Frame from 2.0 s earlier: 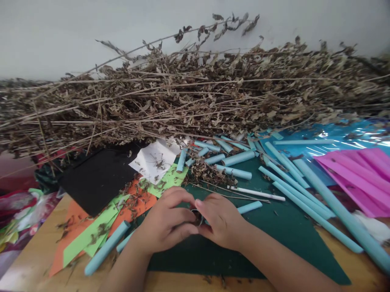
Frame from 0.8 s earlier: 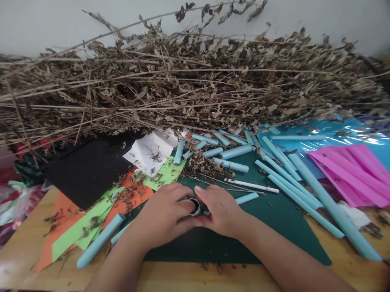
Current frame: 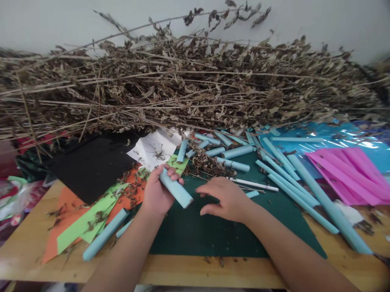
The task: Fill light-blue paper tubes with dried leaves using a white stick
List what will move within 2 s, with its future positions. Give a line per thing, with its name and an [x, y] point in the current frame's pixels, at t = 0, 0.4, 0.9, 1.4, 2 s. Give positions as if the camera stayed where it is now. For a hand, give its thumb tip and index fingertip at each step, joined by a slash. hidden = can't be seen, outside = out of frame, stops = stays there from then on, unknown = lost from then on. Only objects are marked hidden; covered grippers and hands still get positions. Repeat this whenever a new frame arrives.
wide light-blue paper tube: [176, 188] [181, 193] [175, 188] [184, 199] [185, 199]
left hand: [167, 167]/[168, 169] [173, 169]/[175, 171] [163, 167]/[165, 170] [176, 174]/[175, 178] [177, 173]/[177, 177]
right hand: [200, 213]/[198, 193] [194, 213]/[194, 204] [196, 209]/[200, 204] [188, 226]/[185, 199] [190, 233]/[187, 202]

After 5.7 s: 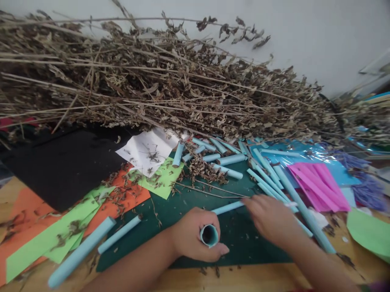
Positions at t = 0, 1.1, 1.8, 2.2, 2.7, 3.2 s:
wide light-blue paper tube: [210, 235] [210, 232] [210, 230] [209, 228] [203, 229] [205, 231]
small bunch of dried leaves: [207, 171] [197, 166] [215, 158] [233, 176] [209, 232] [206, 229]
left hand: [227, 250]/[215, 243] [227, 250]/[215, 240] [227, 247]/[215, 238] [226, 246]/[214, 236] [225, 246]/[212, 241] [223, 241]/[218, 239]

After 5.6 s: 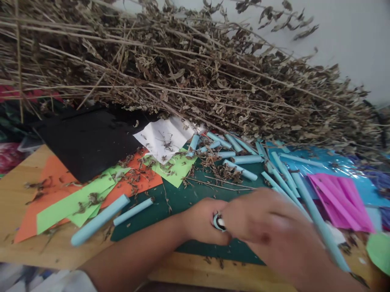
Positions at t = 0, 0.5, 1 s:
left hand: [234, 239]/[234, 229] [236, 240]/[226, 231] [233, 239]/[228, 231]

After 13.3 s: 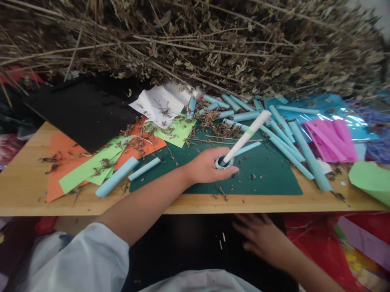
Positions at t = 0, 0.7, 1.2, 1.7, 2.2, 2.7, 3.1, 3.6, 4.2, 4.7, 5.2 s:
wide light-blue paper tube: [223, 163] [223, 164] [221, 163] [220, 166] [220, 164] [218, 164] [220, 160] [212, 157] [179, 145] [180, 143] [176, 143]
white stick: [245, 139] [245, 139] [245, 139] [245, 139] [238, 152] [226, 153] [216, 154] [216, 147] [213, 138] [212, 135] [208, 139]
left hand: [237, 171]/[227, 169] [236, 173]/[226, 170] [235, 173]/[224, 169] [233, 175]/[224, 172] [236, 174]/[232, 169] [233, 173]/[229, 170] [228, 171]/[228, 167] [220, 161]/[218, 160] [195, 139]/[190, 141] [194, 141]/[190, 141] [192, 139]/[188, 138]

